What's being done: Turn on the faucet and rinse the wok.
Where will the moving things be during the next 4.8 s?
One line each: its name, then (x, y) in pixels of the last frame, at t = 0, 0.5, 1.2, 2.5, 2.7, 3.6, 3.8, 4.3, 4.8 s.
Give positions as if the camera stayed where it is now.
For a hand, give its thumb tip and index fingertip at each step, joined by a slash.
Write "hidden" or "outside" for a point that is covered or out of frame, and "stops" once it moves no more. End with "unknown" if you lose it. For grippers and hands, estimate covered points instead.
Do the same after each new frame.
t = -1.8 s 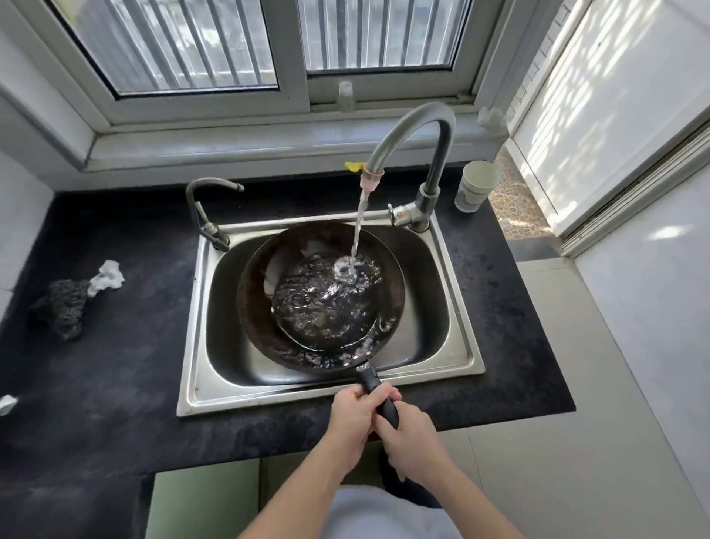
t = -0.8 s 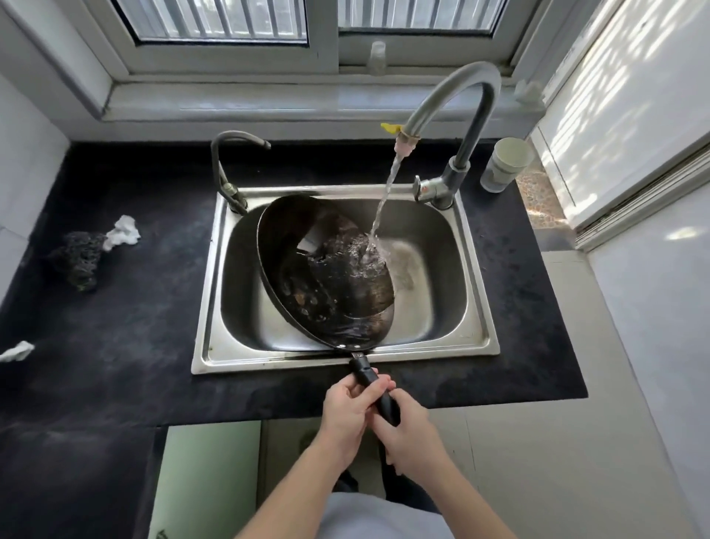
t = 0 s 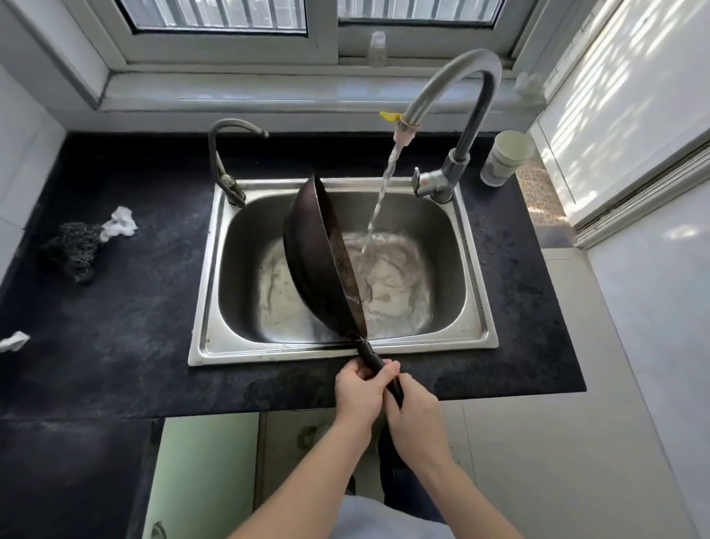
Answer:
dark wok with black handle: (323, 264) (327, 256) (349, 269) (384, 254) (389, 251) (401, 249) (400, 248) (380, 251) (383, 237)
left hand: (396, 367)/(387, 361) (383, 364)/(386, 356) (396, 357)/(393, 349) (435, 341)/(432, 345) (440, 336)/(436, 342) (447, 340)/(440, 341) (444, 342)/(440, 342) (429, 344)/(429, 339) (444, 343)/(439, 345)
right hand: (385, 390)/(383, 385) (382, 385)/(379, 389) (373, 390)/(374, 369) (407, 365)/(408, 377) (412, 360)/(414, 371) (416, 359)/(415, 375) (414, 365)/(417, 380) (404, 378)/(403, 373) (411, 374)/(414, 383)

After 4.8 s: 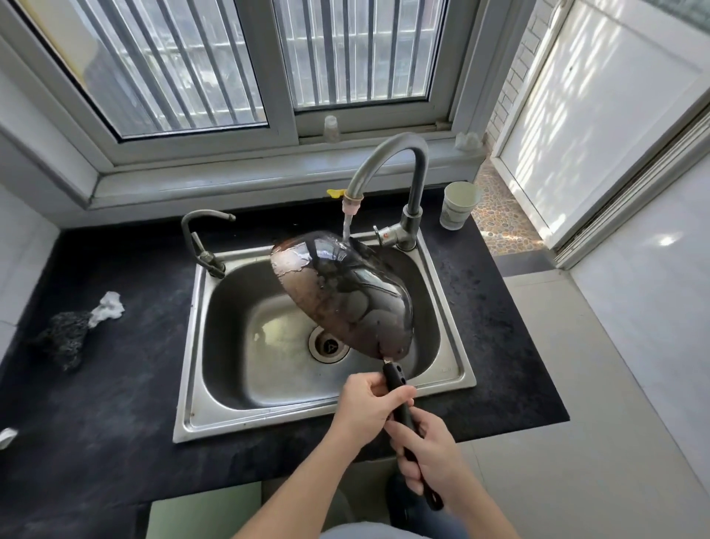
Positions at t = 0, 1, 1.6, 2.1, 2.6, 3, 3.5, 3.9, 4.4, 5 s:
dark wok with black handle: (345, 296) (361, 304) (350, 298) (329, 317) (358, 314) (337, 316) (332, 315) (335, 320) (329, 313) (316, 297)
left hand: (413, 391)/(410, 393) (412, 386)/(414, 393) (406, 381)/(412, 383) (396, 384)/(395, 384) (388, 387)/(390, 391) (380, 398)/(383, 401) (373, 393)/(383, 398) (377, 388)/(386, 392) (376, 370)/(383, 368) (376, 361)/(377, 361)
right hand: (384, 426)/(389, 436) (389, 424)/(390, 430) (388, 411)/(389, 420) (378, 430)/(384, 429) (360, 433)/(359, 427) (366, 438)/(362, 424) (373, 411)/(367, 435) (362, 428)/(370, 431) (363, 411)/(368, 412) (358, 409)/(361, 405)

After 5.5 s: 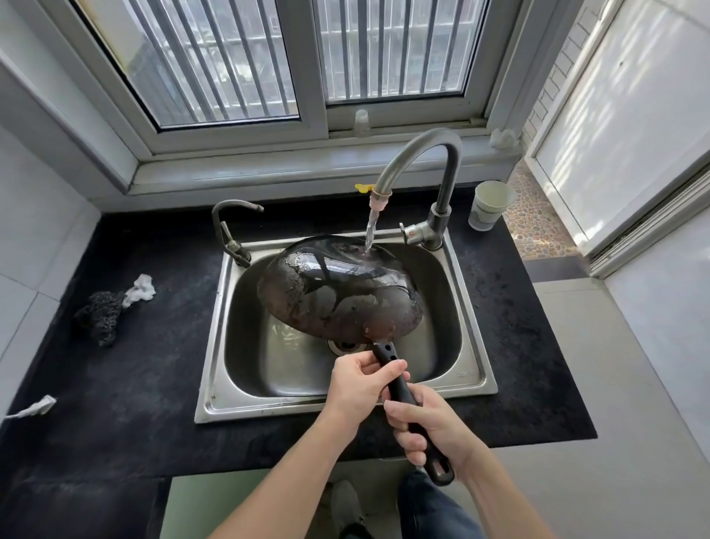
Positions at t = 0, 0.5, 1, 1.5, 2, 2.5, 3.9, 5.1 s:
dark wok with black handle: (341, 291) (353, 295) (363, 320) (346, 327) (360, 320) (348, 309) (347, 308) (341, 314)
left hand: (403, 365)/(401, 364) (408, 378)/(408, 373) (398, 406)/(402, 402) (414, 420)/(421, 424) (394, 416)/(406, 427) (385, 410)/(396, 421) (386, 409)/(391, 419) (386, 412)/(389, 420)
right hand: (382, 407)/(386, 403) (384, 422)/(394, 422) (385, 445)/(385, 429) (385, 448)/(397, 433) (368, 457)/(382, 436) (365, 448)/(378, 418) (399, 222)/(417, 233) (361, 457)/(384, 467)

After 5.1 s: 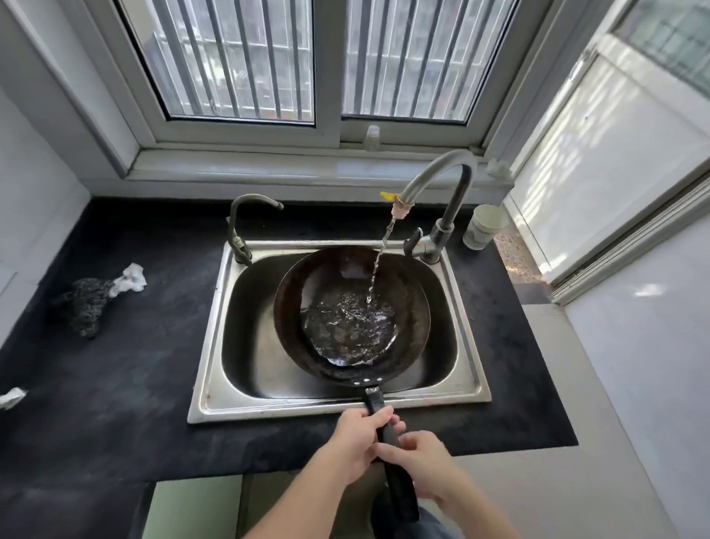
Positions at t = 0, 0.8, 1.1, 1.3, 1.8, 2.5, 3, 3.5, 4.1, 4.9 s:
dark wok with black handle: (352, 317) (353, 319) (338, 320) (321, 323) (339, 314) (339, 306) (324, 317) (321, 322) (319, 328) (305, 310)
left hand: (393, 416)/(396, 423) (397, 421)/(401, 425) (388, 417)/(392, 419) (377, 424)/(382, 427) (393, 414)/(400, 421) (398, 400)/(406, 408) (384, 415)/(389, 421) (387, 422)/(388, 417) (405, 408)/(408, 407) (376, 408)/(377, 408)
right hand: (370, 459)/(390, 469) (379, 450)/(383, 472) (374, 454)/(378, 467) (364, 457)/(371, 466) (378, 449)/(389, 464) (385, 434)/(402, 449) (369, 452)/(379, 468) (376, 460)/(379, 462) (408, 438)/(411, 427) (369, 451)/(377, 453)

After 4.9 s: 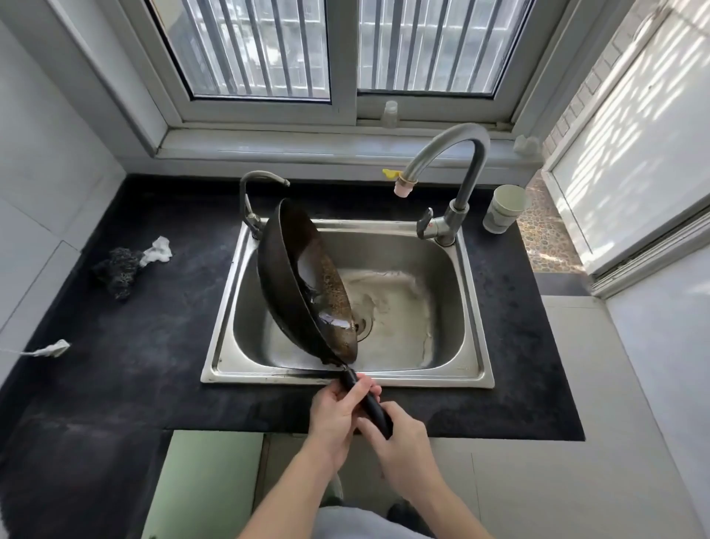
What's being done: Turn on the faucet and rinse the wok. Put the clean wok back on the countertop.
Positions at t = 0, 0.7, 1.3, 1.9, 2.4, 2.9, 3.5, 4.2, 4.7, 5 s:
dark wok with black handle: (305, 284) (331, 279) (325, 286) (337, 290) (336, 290) (309, 307) (308, 308) (304, 312) (321, 334) (289, 407)
left hand: (368, 382)/(370, 383) (365, 383)/(361, 385) (363, 391)/(359, 397) (371, 394)/(364, 404) (370, 393)/(363, 402) (346, 415)/(354, 410) (344, 408)/(350, 411) (350, 413)/(355, 410) (401, 431)/(405, 427) (397, 492)/(402, 485)
right hand: (358, 422)/(365, 425) (352, 415)/(352, 429) (352, 422)/(352, 441) (356, 426)/(356, 449) (354, 424)/(356, 448) (326, 450)/(333, 459) (313, 454)/(318, 454) (325, 459)/(328, 472) (390, 491)/(405, 504) outside

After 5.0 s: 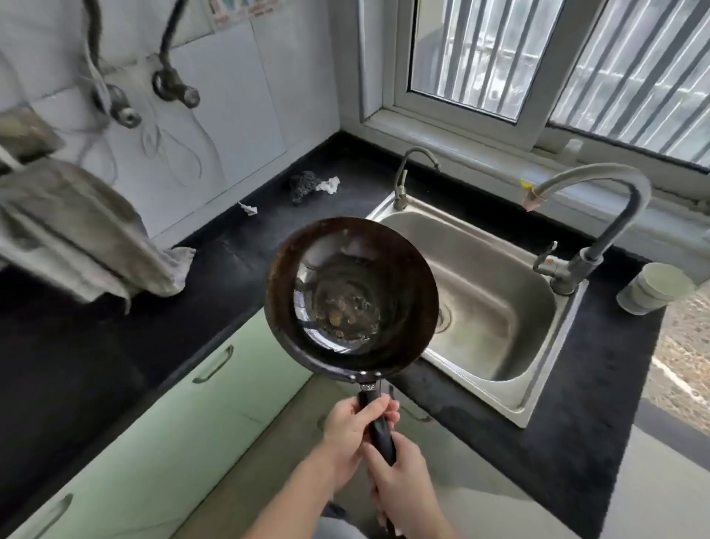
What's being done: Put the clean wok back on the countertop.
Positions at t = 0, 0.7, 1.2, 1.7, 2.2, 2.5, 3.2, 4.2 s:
dark wok with black handle: (352, 299) (20, 529) outside outside hidden hidden hidden hidden
left hand: (386, 404)/(393, 410) outside outside outside outside outside unknown
right hand: (360, 451)/(370, 468) outside outside outside outside outside unknown

